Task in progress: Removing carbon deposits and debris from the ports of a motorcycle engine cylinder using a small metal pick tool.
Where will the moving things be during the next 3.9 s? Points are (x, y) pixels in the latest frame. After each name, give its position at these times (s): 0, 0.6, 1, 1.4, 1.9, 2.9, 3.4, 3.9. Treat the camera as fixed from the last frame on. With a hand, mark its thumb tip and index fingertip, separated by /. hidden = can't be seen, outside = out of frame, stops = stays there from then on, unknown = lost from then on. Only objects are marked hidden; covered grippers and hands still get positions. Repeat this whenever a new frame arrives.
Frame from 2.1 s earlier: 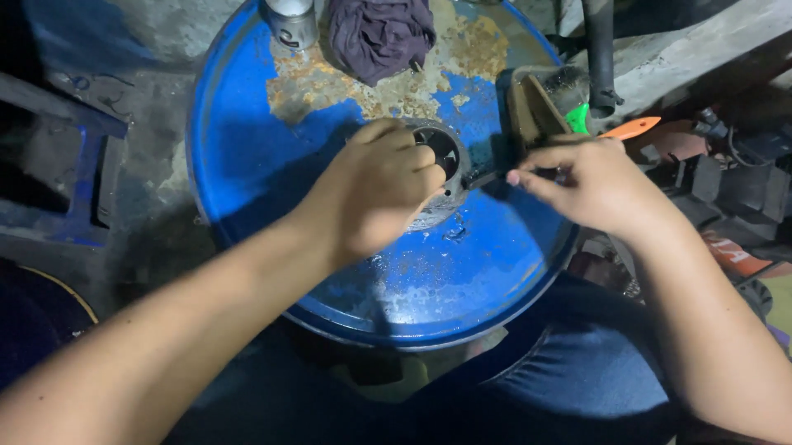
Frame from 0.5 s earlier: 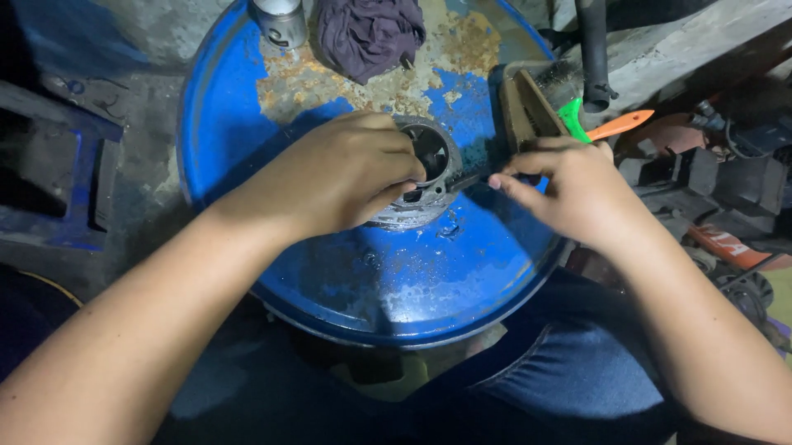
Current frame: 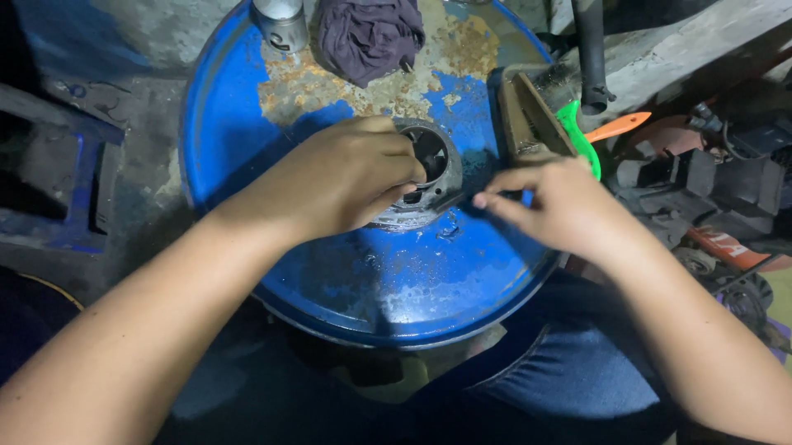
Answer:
small metal pick tool: (460, 197) (463, 197) (457, 201) (463, 194) (478, 177) (479, 184) (482, 184) (475, 191)
right hand: (474, 207)/(479, 203) (478, 207)/(481, 196) (476, 208)/(482, 198) (479, 204)/(488, 197) (497, 183)/(504, 178) (498, 190)/(506, 187) (501, 193)/(507, 190) (492, 201)/(498, 197)

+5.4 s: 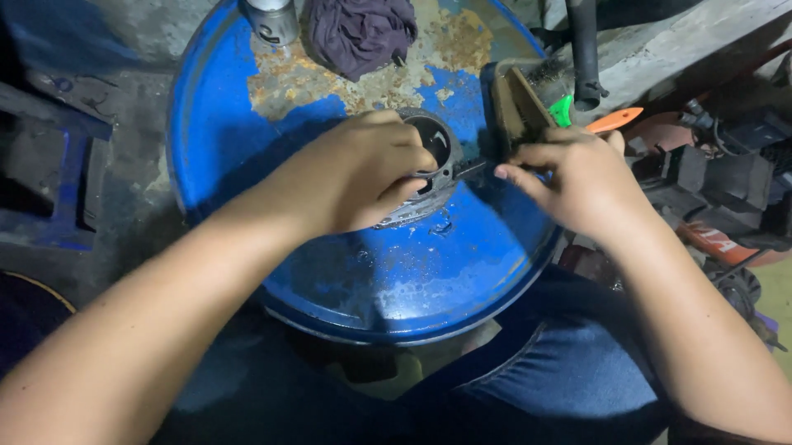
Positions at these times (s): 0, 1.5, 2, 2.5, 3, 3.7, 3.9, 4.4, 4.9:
gray metal engine cylinder: (427, 167) (421, 170) (423, 169) (424, 168) (411, 167) (409, 169) stops
small metal pick tool: (481, 167) (456, 189) (445, 192) (433, 203) (426, 212) (417, 208) (405, 195) (402, 181) (400, 179)
left hand: (421, 184)/(428, 172) (416, 174)/(417, 179) (420, 178)/(422, 174) (427, 175)/(431, 170) (412, 142)/(427, 126) (411, 135)/(421, 127) stops
right hand: (501, 177)/(511, 169) (492, 204)/(483, 184) (479, 209)/(472, 188) (464, 218)/(454, 196) (490, 235)/(456, 217) (463, 230)/(428, 203) (466, 222)/(427, 195) (468, 222)/(411, 178) (461, 224)/(411, 178)

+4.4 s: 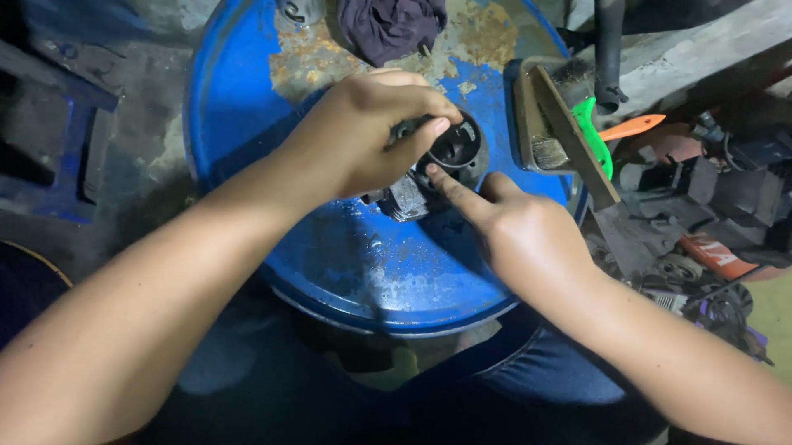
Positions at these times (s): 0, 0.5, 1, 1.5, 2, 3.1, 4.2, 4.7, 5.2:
small metal pick tool: (424, 172) (423, 170) (415, 164) (410, 158) (408, 159) (415, 166) stops
left hand: (441, 123)/(454, 120) (447, 118)/(454, 113) (438, 109)/(445, 107) (437, 106)/(443, 103) (429, 104)/(439, 103) (430, 105)/(438, 102) (415, 99)/(428, 94) (410, 99)/(425, 95) (409, 99)/(421, 93)
right hand: (489, 218)/(435, 169) (481, 220)/(434, 169) (473, 217)/(428, 165) (483, 220)/(420, 167) (452, 222)/(415, 169) (487, 237)/(428, 176) (486, 248)/(430, 188) (469, 239)/(422, 178) (472, 246)/(431, 182)

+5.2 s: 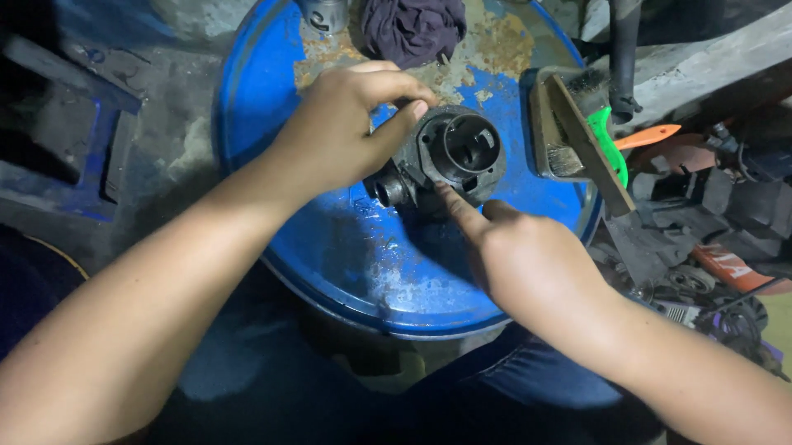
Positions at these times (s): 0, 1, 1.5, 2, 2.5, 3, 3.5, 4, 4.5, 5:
small metal pick tool: (432, 174) (435, 186) (434, 184) (437, 182) (435, 188) (431, 188) (421, 183) (415, 174) (409, 174) (416, 177)
left hand: (429, 105)/(439, 100) (434, 112)/(440, 103) (418, 105)/(427, 100) (404, 95)/(414, 85) (407, 100)/(417, 91) (412, 101)/(423, 92) (414, 101)/(424, 95) (416, 102)/(425, 94) (416, 103)/(429, 96) (418, 102)/(432, 93)
right hand: (485, 249)/(446, 186) (479, 247)/(449, 194) (477, 240)/(448, 187) (484, 244)/(447, 188) (492, 247)/(451, 195) (480, 243)/(443, 191) (469, 238)/(428, 187) (458, 224)/(423, 179) (467, 232)/(419, 177) (466, 235)/(428, 182)

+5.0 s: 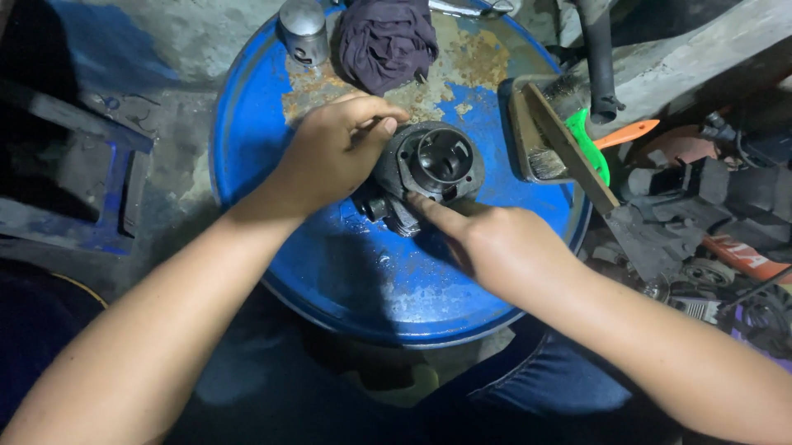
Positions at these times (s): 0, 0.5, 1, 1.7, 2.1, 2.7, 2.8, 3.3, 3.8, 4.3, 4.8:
small metal pick tool: (401, 192) (411, 197) (419, 204) (400, 187) (393, 187) (405, 193) (418, 203) (417, 204) (413, 203) (407, 196) (404, 193)
right hand: (453, 243)/(412, 196) (461, 245)/(421, 200) (473, 251)/(432, 206) (446, 235)/(408, 190) (435, 226)/(405, 195) (454, 233)/(425, 203) (468, 240)/(437, 212) (470, 244)/(437, 215) (469, 244)/(430, 208) (454, 227)/(427, 204) (451, 219)/(425, 192)

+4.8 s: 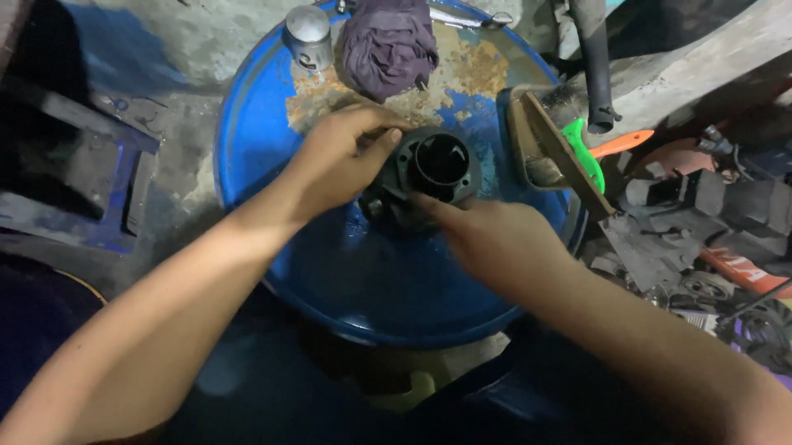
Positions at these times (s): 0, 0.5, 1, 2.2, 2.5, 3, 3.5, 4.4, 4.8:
small metal pick tool: (402, 195) (397, 189) (397, 186) (408, 200) (405, 200) (409, 203) (400, 205) (409, 224) (425, 218)
left hand: (400, 127)/(411, 118) (399, 129)/(408, 121) (400, 125)/(411, 123) (396, 127)/(412, 123) (400, 127)/(416, 122) (398, 126)/(416, 121) (399, 128)/(415, 122) (392, 126)/(409, 117) (415, 125)/(434, 119)
right hand: (448, 221)/(423, 194) (444, 221)/(416, 193) (443, 220)/(419, 193) (455, 238)/(426, 211) (450, 238)/(421, 206) (455, 240)/(426, 211) (452, 245)/(418, 217) (467, 254)/(432, 230) (482, 244)/(445, 223)

